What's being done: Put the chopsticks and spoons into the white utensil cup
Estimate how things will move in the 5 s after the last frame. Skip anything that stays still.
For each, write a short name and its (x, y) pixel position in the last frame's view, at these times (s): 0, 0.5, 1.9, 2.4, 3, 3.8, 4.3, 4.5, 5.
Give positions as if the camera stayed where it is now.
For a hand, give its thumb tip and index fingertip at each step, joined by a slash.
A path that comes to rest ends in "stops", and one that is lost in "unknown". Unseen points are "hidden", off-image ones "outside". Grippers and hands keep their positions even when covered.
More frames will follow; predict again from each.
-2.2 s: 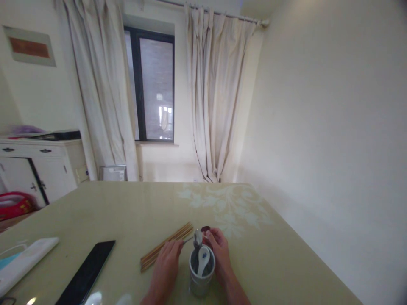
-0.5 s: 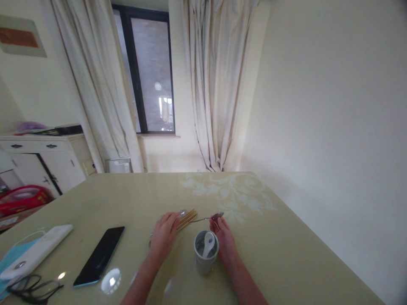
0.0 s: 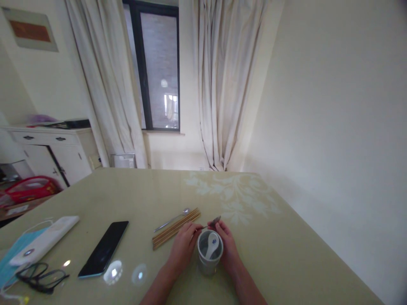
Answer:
white ceramic soup spoon: (212, 245) (212, 245) (211, 237) (211, 240) (217, 235) (206, 226) (168, 211) (166, 212) (166, 214)
long metal spoon: (209, 225) (168, 220) (176, 221) (182, 217) stops
left hand: (200, 230)/(204, 229) (163, 216)/(166, 215) (163, 219)/(166, 219) (178, 229)/(181, 220) (182, 224)/(186, 217) (195, 231)/(199, 224) (159, 216)/(164, 213) (156, 218)/(161, 216) (156, 219)/(161, 216)
right hand: (215, 223)/(211, 223) (223, 223)/(216, 225) (214, 228)/(214, 229) (215, 230)/(214, 232) (224, 222)/(224, 223) (215, 223)/(216, 226) stops

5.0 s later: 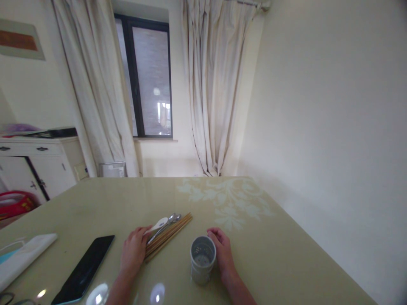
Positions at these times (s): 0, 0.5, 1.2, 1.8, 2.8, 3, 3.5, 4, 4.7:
wooden chopstick: hidden hidden hidden (198, 236) (237, 225) (221, 231) (212, 235) stops
wooden chopstick: hidden hidden hidden hidden hidden hidden (188, 238) (206, 231) (217, 239)
left hand: (146, 231)/(151, 228) (148, 231)/(151, 225) (171, 239)/(174, 238) (190, 241)/(194, 243) (172, 237)/(175, 236) (173, 237)/(175, 238) (186, 240)/(189, 242) (183, 239)/(191, 235) (171, 237)/(174, 238)
right hand: (207, 231)/(208, 233) (207, 231)/(207, 234) (208, 230)/(208, 235) (203, 232)/(203, 238) (247, 218)/(244, 221) (231, 222)/(227, 225) (211, 228)/(210, 233) (217, 224)/(216, 225) (219, 226)/(216, 229)

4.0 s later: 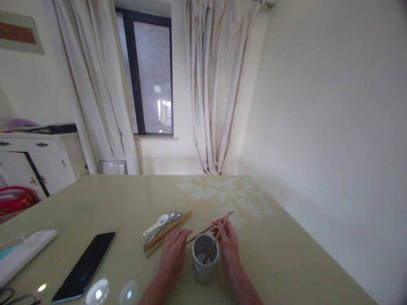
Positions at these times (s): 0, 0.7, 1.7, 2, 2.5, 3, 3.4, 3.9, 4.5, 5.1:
wooden chopstick: (207, 230) (218, 237) (217, 235) (217, 235) (217, 235) (217, 235) (217, 235) (217, 235) (217, 235) hidden
wooden chopstick: hidden (176, 233) (241, 225) (246, 229) (220, 240) (219, 240) (219, 240) (219, 240) hidden hidden
wooden chopstick: hidden hidden hidden hidden (178, 237) (195, 234) (223, 223) (236, 229) (221, 239) (220, 236)
wooden chopstick: hidden hidden hidden hidden hidden hidden hidden (174, 232) (174, 234) (197, 236)
left hand: (184, 237)/(192, 234) (171, 235)/(174, 236) (165, 235)/(169, 229) (167, 234)/(170, 233) (176, 237)/(179, 239) (188, 239)/(192, 241) (177, 236)/(184, 232) (166, 237)/(171, 234) (168, 237)/(173, 236) (191, 240)/(197, 238)
right hand: (219, 222)/(217, 224) (220, 225)/(217, 228) (256, 217)/(251, 217) (261, 218)/(254, 215) (224, 229)/(220, 231) (215, 226)/(213, 232) (235, 218)/(231, 221) (249, 219)/(242, 216) (226, 229)/(219, 237) (215, 229)/(211, 238)

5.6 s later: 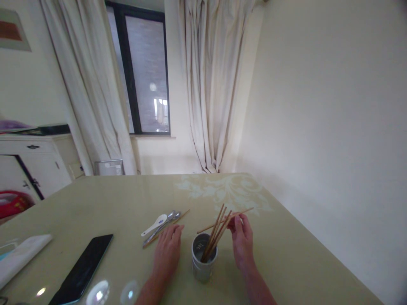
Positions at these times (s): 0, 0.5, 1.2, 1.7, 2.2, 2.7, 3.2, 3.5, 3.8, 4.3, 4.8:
long metal spoon: (164, 226) (164, 226) (164, 226) (164, 226) (164, 226) (174, 226) (199, 232) (223, 223) (225, 231) (208, 230) (208, 230)
long metal spoon: (161, 226) (161, 226) (161, 226) (161, 226) (161, 226) (161, 226) (161, 226) (161, 226) (174, 229) (174, 231) (176, 225)
wooden chopstick: (225, 220) (227, 226) (223, 237) hidden hidden hidden hidden hidden hidden hidden hidden
wooden chopstick: (167, 229) (171, 228) (194, 232) (217, 225) (228, 225) hidden hidden hidden hidden hidden hidden
left hand: (174, 237)/(183, 227) (165, 236)/(170, 231) (187, 237)/(194, 235) (174, 231)/(180, 226) (158, 234)/(161, 227) (162, 231)/(166, 232) (195, 239)/(198, 237) (178, 231)/(183, 228) (165, 234)/(167, 229) (166, 231)/(170, 233) (176, 225)/(176, 226)
right hand: (235, 216)/(231, 218) (233, 218)/(230, 215) (212, 229)/(210, 228) (230, 217)/(226, 216) (236, 217)/(231, 212) (218, 227)/(208, 230) (206, 227)/(205, 234) (232, 217)/(228, 216) (232, 217)/(227, 217) (213, 237)/(208, 231) (205, 281)/(198, 242)

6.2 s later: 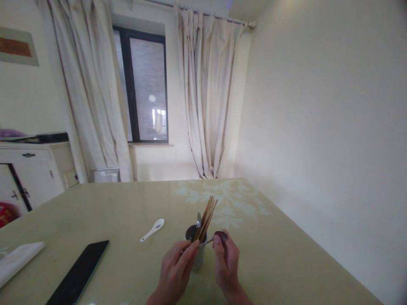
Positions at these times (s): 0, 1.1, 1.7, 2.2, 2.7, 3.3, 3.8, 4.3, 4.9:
white ceramic soup spoon: (153, 229) (158, 224) (152, 217) (204, 236) (202, 241) (203, 245) (205, 244) (201, 247) (242, 215)
long metal spoon: (207, 241) (195, 229) stops
left hand: (191, 254)/(196, 242) (165, 233)/(164, 223) (149, 226)/(152, 226) (195, 261)/(191, 237) (205, 262)/(188, 223) (207, 261)/(197, 227) (207, 261)/(197, 225) (206, 266)/(198, 228) (202, 268)/(199, 230)
right hand: (217, 235)/(212, 242) (215, 229)/(208, 240) (224, 227)/(215, 231) (217, 227)/(210, 235) (204, 234)/(203, 243) (203, 238)/(200, 240) (216, 227)/(209, 233) (210, 232)/(202, 242) (190, 260)/(207, 219)

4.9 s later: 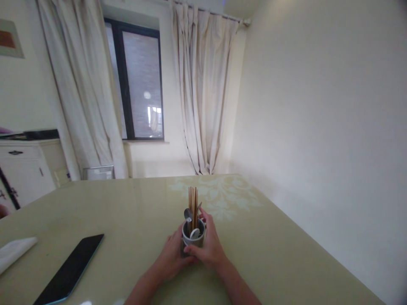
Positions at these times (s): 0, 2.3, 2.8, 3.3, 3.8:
white utensil cup: (193, 238) (239, 216) (239, 216) (238, 217) (205, 225)
left hand: (196, 257)/(193, 222) (196, 245)/(199, 228) (196, 251)/(197, 232) (197, 251)/(195, 227) (191, 236)/(185, 214)
right hand: (185, 249)/(201, 211) (162, 265)/(159, 253) (223, 210)/(242, 203) (244, 207)/(245, 206) (209, 212)/(208, 211)

